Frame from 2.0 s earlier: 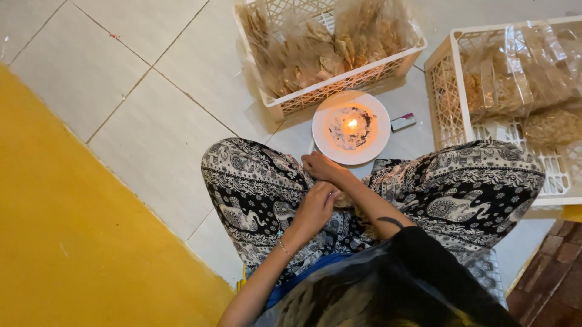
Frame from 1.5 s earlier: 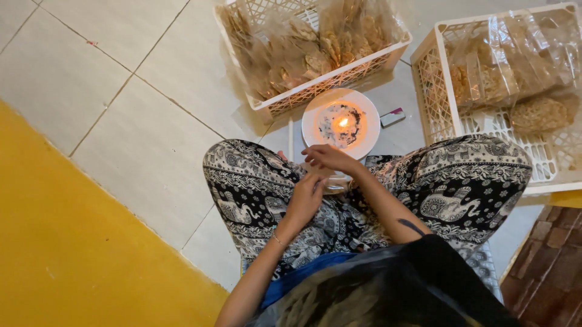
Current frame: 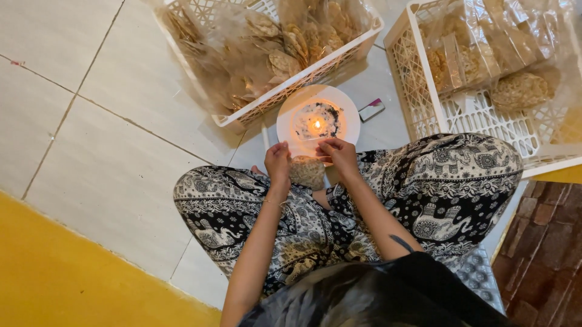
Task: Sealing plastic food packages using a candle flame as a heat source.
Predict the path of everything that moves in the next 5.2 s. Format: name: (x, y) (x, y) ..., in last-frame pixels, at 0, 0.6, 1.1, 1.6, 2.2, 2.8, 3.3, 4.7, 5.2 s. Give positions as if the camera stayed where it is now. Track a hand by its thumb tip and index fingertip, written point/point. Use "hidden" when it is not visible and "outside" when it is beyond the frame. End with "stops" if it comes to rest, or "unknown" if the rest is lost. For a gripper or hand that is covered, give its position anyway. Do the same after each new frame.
left hand: (285, 141)/(282, 144) (282, 142)/(282, 143) (303, 141)/(299, 133) (310, 153)/(307, 155) (310, 155)/(308, 158) (299, 157)/(299, 156) (291, 154)/(291, 153) (288, 148)/(286, 152) (310, 151)/(307, 145)
right hand: (321, 143)/(321, 143) (324, 141)/(322, 141) (316, 144)/(314, 144) (313, 152)/(310, 148) (319, 147)/(317, 146) (327, 142)/(324, 141) (327, 139)/(323, 139) (322, 140)/(320, 140) (313, 148)/(310, 149)

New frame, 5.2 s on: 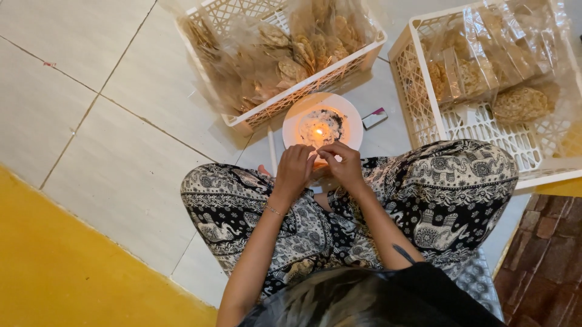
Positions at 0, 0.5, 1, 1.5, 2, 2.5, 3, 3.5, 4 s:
left hand: (318, 154)/(314, 148) (317, 157)/(314, 159) (317, 158)/(313, 161) (309, 156)/(306, 158) (297, 153)/(296, 155) (297, 151)/(295, 147) (295, 149)/(296, 151) (292, 148)/(294, 151) (293, 140)/(297, 145)
right hand: (320, 152)/(318, 152) (322, 151)/(319, 151) (320, 157)/(318, 154) (326, 150)/(321, 148) (332, 143)/(327, 142) (333, 143)/(328, 140) (330, 143)/(328, 139) (332, 143)/(329, 145) (339, 138)/(334, 140)

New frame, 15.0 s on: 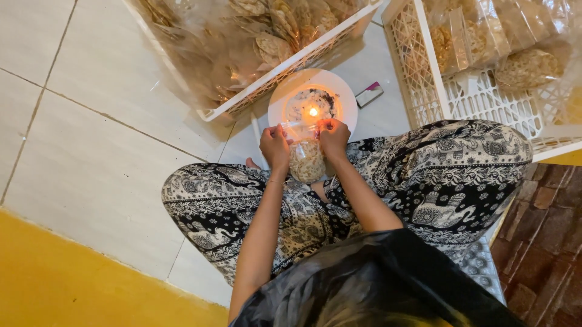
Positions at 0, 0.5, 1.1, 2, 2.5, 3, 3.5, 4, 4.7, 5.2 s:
right hand: (324, 124)/(319, 126) (325, 123)/(319, 124) (324, 124)/(319, 128) (329, 120)/(326, 124) (319, 119)/(318, 120) (312, 124)/(315, 120) (316, 123)/(318, 120) (320, 120)/(316, 123) stops

